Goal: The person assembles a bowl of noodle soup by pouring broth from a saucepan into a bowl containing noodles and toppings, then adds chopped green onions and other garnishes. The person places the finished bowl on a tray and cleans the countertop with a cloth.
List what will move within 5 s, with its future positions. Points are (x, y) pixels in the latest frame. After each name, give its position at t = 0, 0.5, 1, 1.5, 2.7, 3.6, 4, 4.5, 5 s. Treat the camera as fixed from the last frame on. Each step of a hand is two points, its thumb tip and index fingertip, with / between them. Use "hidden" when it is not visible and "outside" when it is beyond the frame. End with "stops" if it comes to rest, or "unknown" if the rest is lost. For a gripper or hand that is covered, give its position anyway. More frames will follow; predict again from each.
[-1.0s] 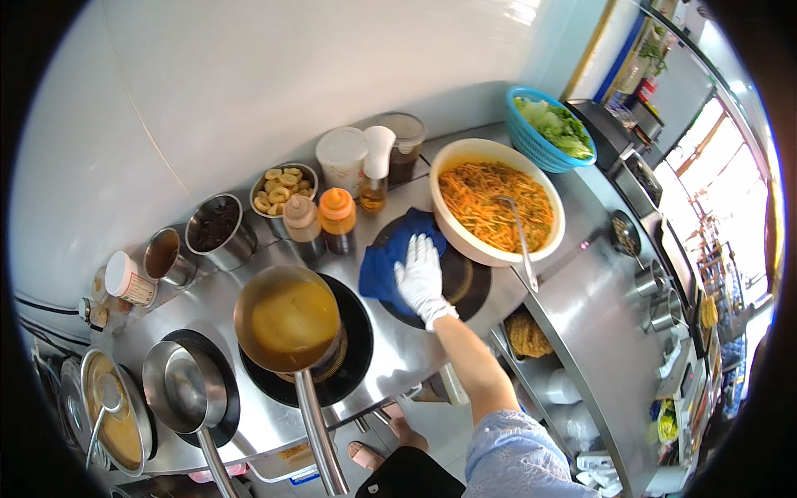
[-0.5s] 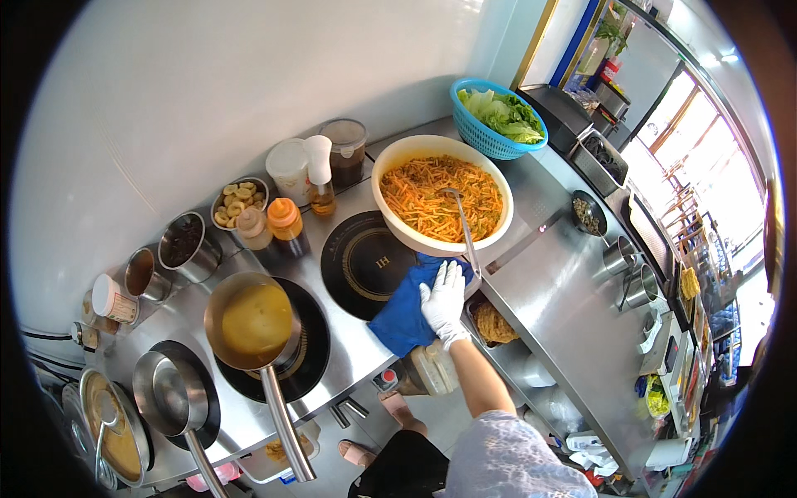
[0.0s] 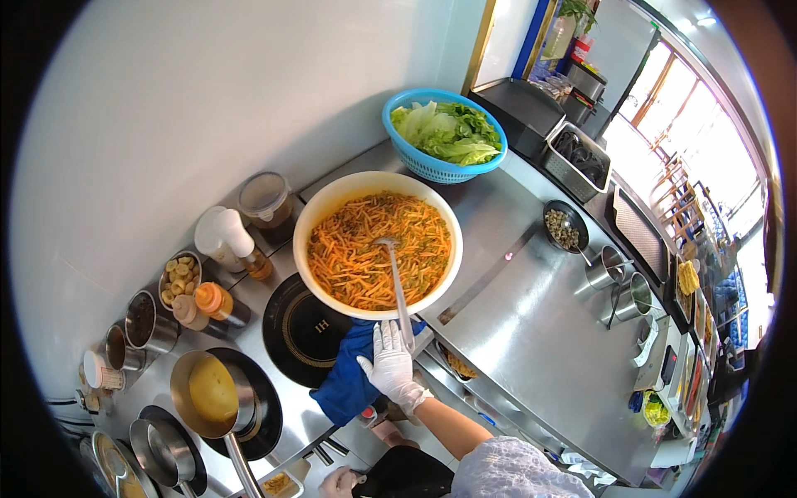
blue cloth: (356, 372) (356, 366) (335, 381) (282, 351) (240, 445) (288, 423) (209, 381) (254, 457) (312, 392)
steel saucepan with yellow broth: (212, 395) (212, 395) (212, 395) (212, 395) (144, 468) (148, 464) (144, 469) (155, 453) (201, 419)
left hand: (354, 477)/(345, 468) (345, 381)/(356, 377) (341, 489)/(349, 490) (254, 489)/(282, 480) outside outside outside outside (282, 494)/(280, 489)
right hand: (359, 357)/(380, 324) (370, 370)/(363, 359) (337, 388)/(325, 358) (296, 356)/(282, 327) (253, 444)/(233, 434) (310, 419)/(294, 397) (202, 380)/(191, 356) (254, 458)/(238, 450) (322, 392)/(305, 368)

